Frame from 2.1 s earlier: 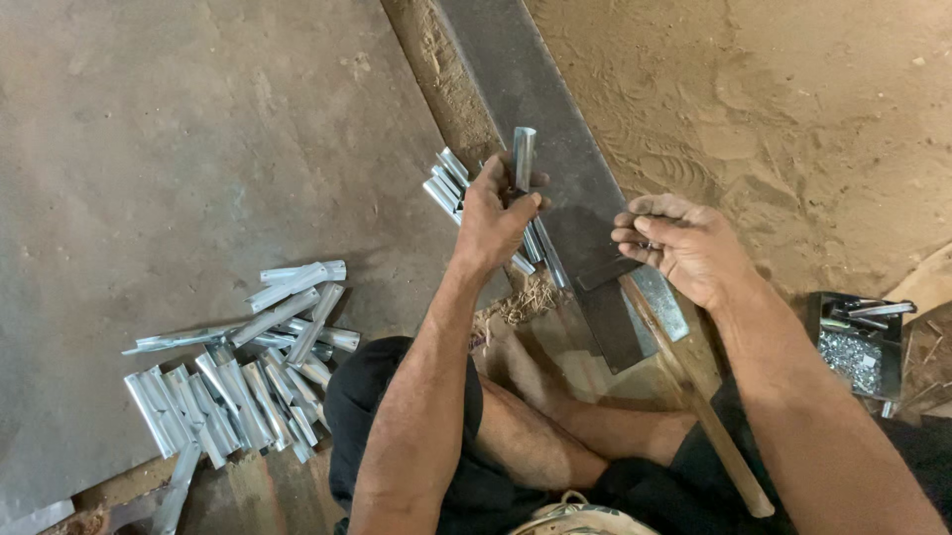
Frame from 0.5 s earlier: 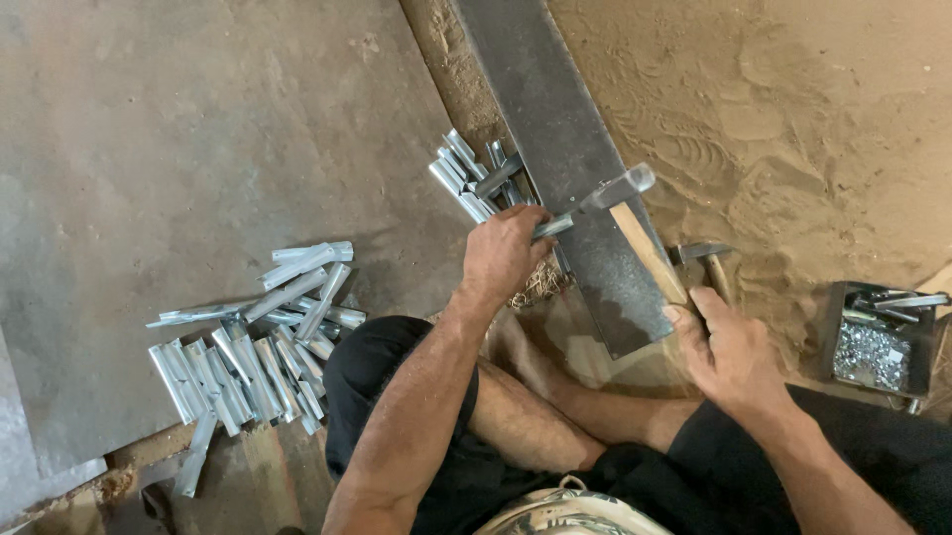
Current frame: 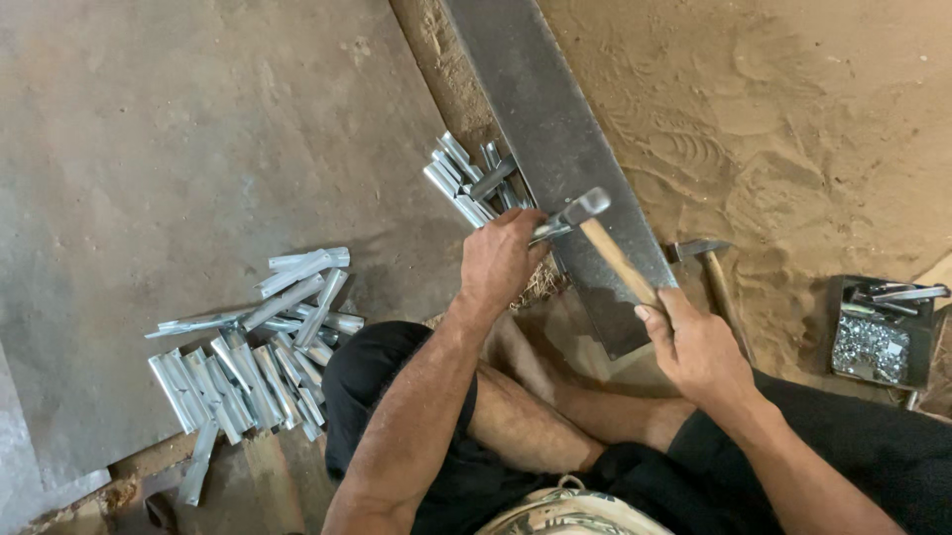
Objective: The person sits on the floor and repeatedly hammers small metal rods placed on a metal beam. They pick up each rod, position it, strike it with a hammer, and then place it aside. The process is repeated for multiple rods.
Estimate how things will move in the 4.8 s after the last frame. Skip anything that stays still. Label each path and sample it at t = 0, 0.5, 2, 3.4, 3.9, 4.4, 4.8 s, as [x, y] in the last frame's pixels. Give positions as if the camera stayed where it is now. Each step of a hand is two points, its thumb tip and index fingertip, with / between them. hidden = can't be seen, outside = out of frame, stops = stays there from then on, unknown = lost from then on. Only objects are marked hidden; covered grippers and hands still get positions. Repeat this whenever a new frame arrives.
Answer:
long wooden-handled hammer: [634, 282] [681, 260] [661, 255] [637, 248] [661, 245] [637, 249] [647, 244]
folded silver metal rod: [535, 236] [540, 211] [541, 210] stops
left hand: [548, 248]/[542, 221] [553, 226]/[543, 198] [554, 226]/[542, 201] [549, 221]/[541, 194] stops
right hand: [646, 314]/[659, 307] [684, 295]/[695, 287] [656, 286]/[666, 273] [647, 287]/[661, 263] [660, 280]/[673, 257] [643, 285]/[655, 265] [650, 280]/[665, 255]

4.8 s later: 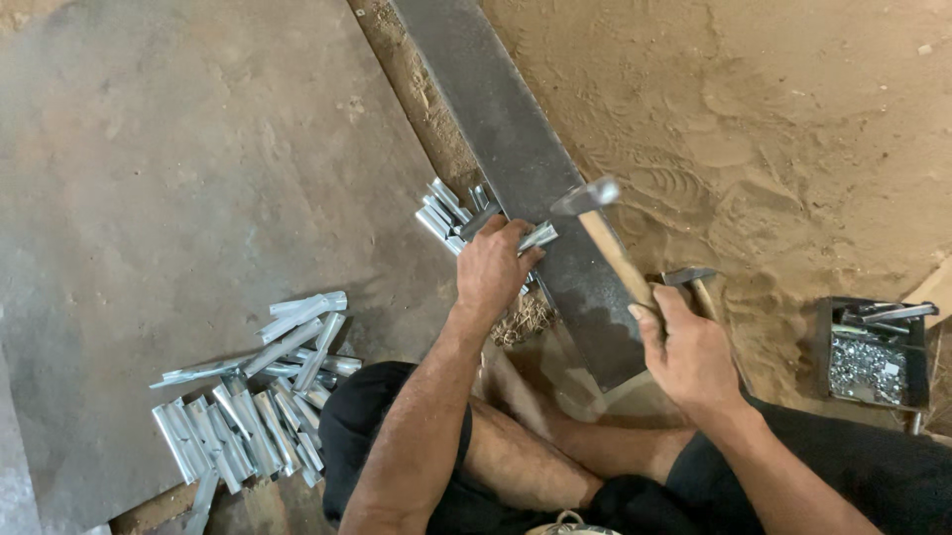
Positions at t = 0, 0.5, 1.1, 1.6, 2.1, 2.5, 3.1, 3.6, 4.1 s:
long wooden-handled hammer: [629, 276] [624, 274] [642, 276] [664, 271] [666, 315] [655, 400] stops
folded silver metal rod: [528, 241] [528, 238] [528, 242] [528, 241] [519, 257] [503, 276] [354, 316] stops
folded silver metal rod: hidden hidden hidden hidden hidden hidden [437, 227] [451, 239] [517, 291]
left hand: [538, 254]/[527, 230] [539, 252]/[528, 230] [539, 258]/[527, 233] [539, 253]/[528, 231] [535, 237]/[531, 212] [503, 241]/[514, 209] [454, 224]/[403, 201] [463, 232]/[431, 200] [526, 296]/[524, 269]
right hand: [638, 311]/[651, 286] [639, 312]/[653, 290] [645, 307]/[661, 283] [659, 304]/[677, 310] [655, 317]/[653, 343] [705, 318]/[689, 299] [675, 318]/[665, 319] [576, 257]/[586, 251] [526, 268]/[531, 281]

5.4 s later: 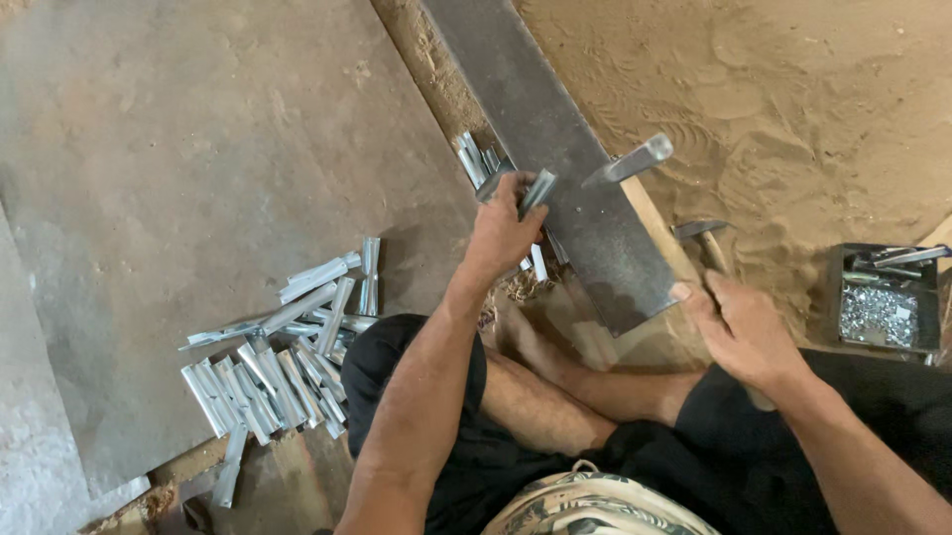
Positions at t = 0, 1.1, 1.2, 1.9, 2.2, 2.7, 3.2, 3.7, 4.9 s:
long wooden-handled hammer: [678, 260] [691, 263] [695, 271] [660, 262] [654, 267] [677, 267] [671, 334] stops
folded silver metal rod: [533, 198] [554, 215] [553, 216] [555, 220] [553, 220] [541, 206] [502, 156] [582, 225] [535, 211]
left hand: [546, 203]/[532, 176] [558, 229]/[553, 201] [558, 231]/[556, 203] [557, 234]/[556, 207] [557, 230]/[552, 207] [546, 222]/[536, 200] [506, 164]/[516, 144] [542, 199]/[550, 171] [548, 222]/[540, 199]
right hand: [681, 294]/[685, 304] [705, 304]/[720, 291] [705, 312]/[719, 296] [669, 303]/[685, 280] [671, 301]/[676, 296] [638, 274]/[658, 278] [704, 297]/[689, 300] [674, 249]/[663, 241] [658, 337]/[690, 316]

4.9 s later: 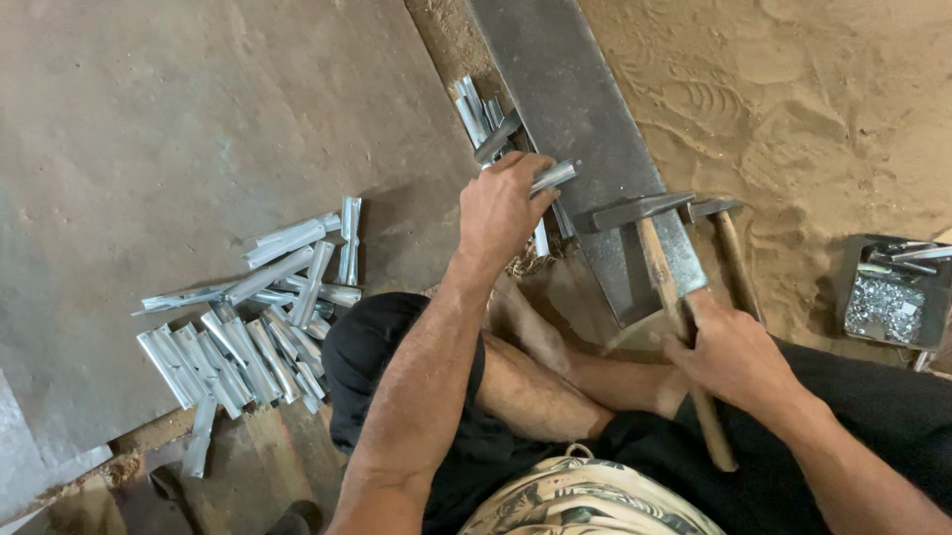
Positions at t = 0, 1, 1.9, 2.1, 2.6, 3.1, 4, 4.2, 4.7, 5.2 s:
long wooden-handled hammer: [677, 320] [670, 230] [661, 227] [667, 223] [701, 210] [684, 279] [684, 334] [684, 334] [684, 334] [702, 312]
folded silver metal rod: [541, 181] [538, 178] [553, 172] [554, 170] [545, 166] [405, 168] [369, 239] stops
folded silver metal rod: hidden hidden hidden hidden hidden [504, 205] [509, 216] [493, 190] [515, 158] [551, 201]
left hand: [555, 194]/[548, 168] [550, 193]/[540, 163] [560, 187]/[557, 155] [561, 188]/[557, 157] [554, 183]/[542, 155] [417, 180]/[387, 156] [521, 189]/[491, 195] [498, 170]/[478, 170] [531, 165]/[505, 140] [557, 212]/[553, 186]
right hand: [660, 325]/[694, 304] [677, 260]/[691, 260] [665, 262]/[682, 248] [664, 267]/[680, 256] [697, 253]/[707, 247] [669, 264]/[673, 301] [597, 323]/[586, 320] [641, 254]/[631, 243] [610, 172]/[616, 166] [689, 312]/[683, 321]

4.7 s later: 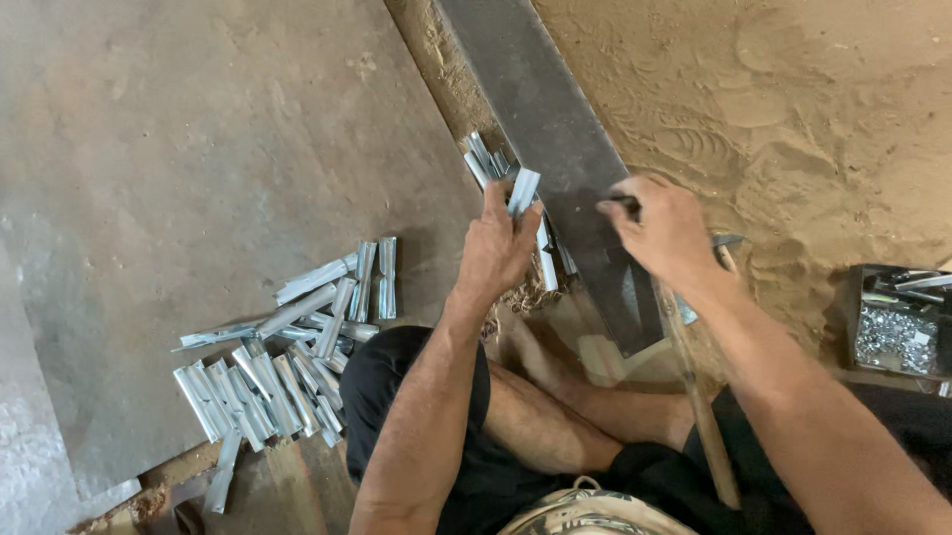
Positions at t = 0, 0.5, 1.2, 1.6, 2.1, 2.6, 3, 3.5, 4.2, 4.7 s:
long wooden-handled hammer: [689, 364] [703, 340] [655, 284] [698, 274] [652, 260] [656, 259] [647, 260] [695, 272] [886, 173] [658, 306]
folded silver metal rod: [519, 201] [554, 238] [555, 238] [552, 216] [556, 217] [556, 215] [556, 218] [547, 209] [484, 140] [478, 165]
left hand: [534, 206]/[510, 185] [561, 248]/[556, 225] [562, 254]/[557, 227] [560, 232]/[556, 199] [564, 235]/[561, 204] [561, 234]/[559, 204] [562, 235]/[558, 206] [556, 226]/[547, 199] [503, 153]/[510, 140] [479, 177]/[490, 161]
right hand: [608, 210]/[614, 205] [693, 342]/[690, 352] [669, 317]/[680, 304] [703, 312]/[719, 308] [664, 298]/[680, 288] [664, 295]/[681, 277] [665, 300]/[680, 279] [674, 285]/[680, 271] [855, 147]/[803, 205] [694, 313]/[717, 321]

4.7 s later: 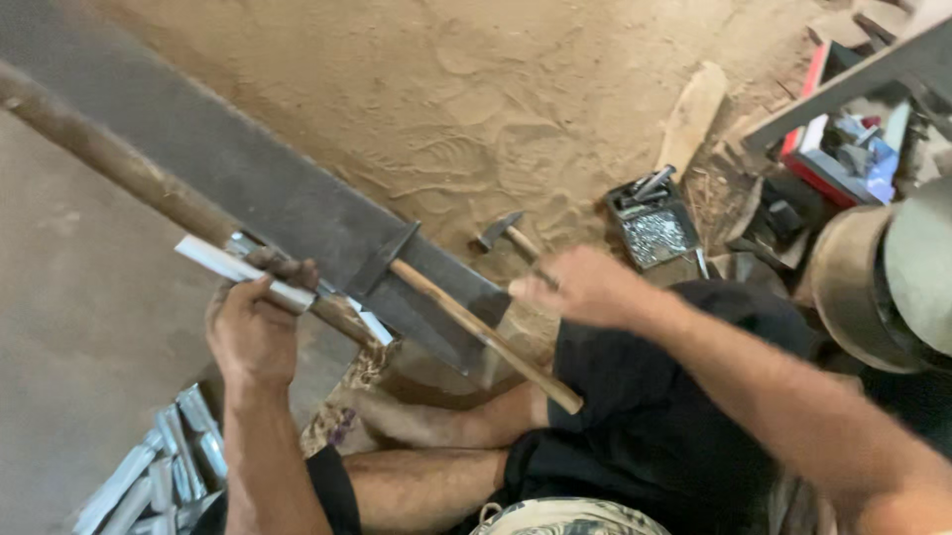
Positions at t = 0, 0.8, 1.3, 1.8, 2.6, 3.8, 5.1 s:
long wooden-handled hammer: [469, 324] [469, 324] [469, 324] [469, 324] [469, 324] [475, 248] [445, 273]
folded silver metal rod: [245, 273] [255, 275] [269, 256] [312, 250] [344, 282] [344, 282] [356, 273]
left hand: [261, 280]/[263, 259] [237, 257]/[262, 254] [285, 263]/[268, 255] [328, 252]/[303, 234] [360, 287]/[337, 268] [365, 289]/[328, 266] [371, 280]/[347, 259]
right hand: [524, 295]/[547, 288] [632, 259]/[622, 239] [683, 225]/[680, 221] [603, 205]/[593, 202] [493, 300]/[521, 268] [521, 267]/[543, 269] [495, 296]/[530, 305]

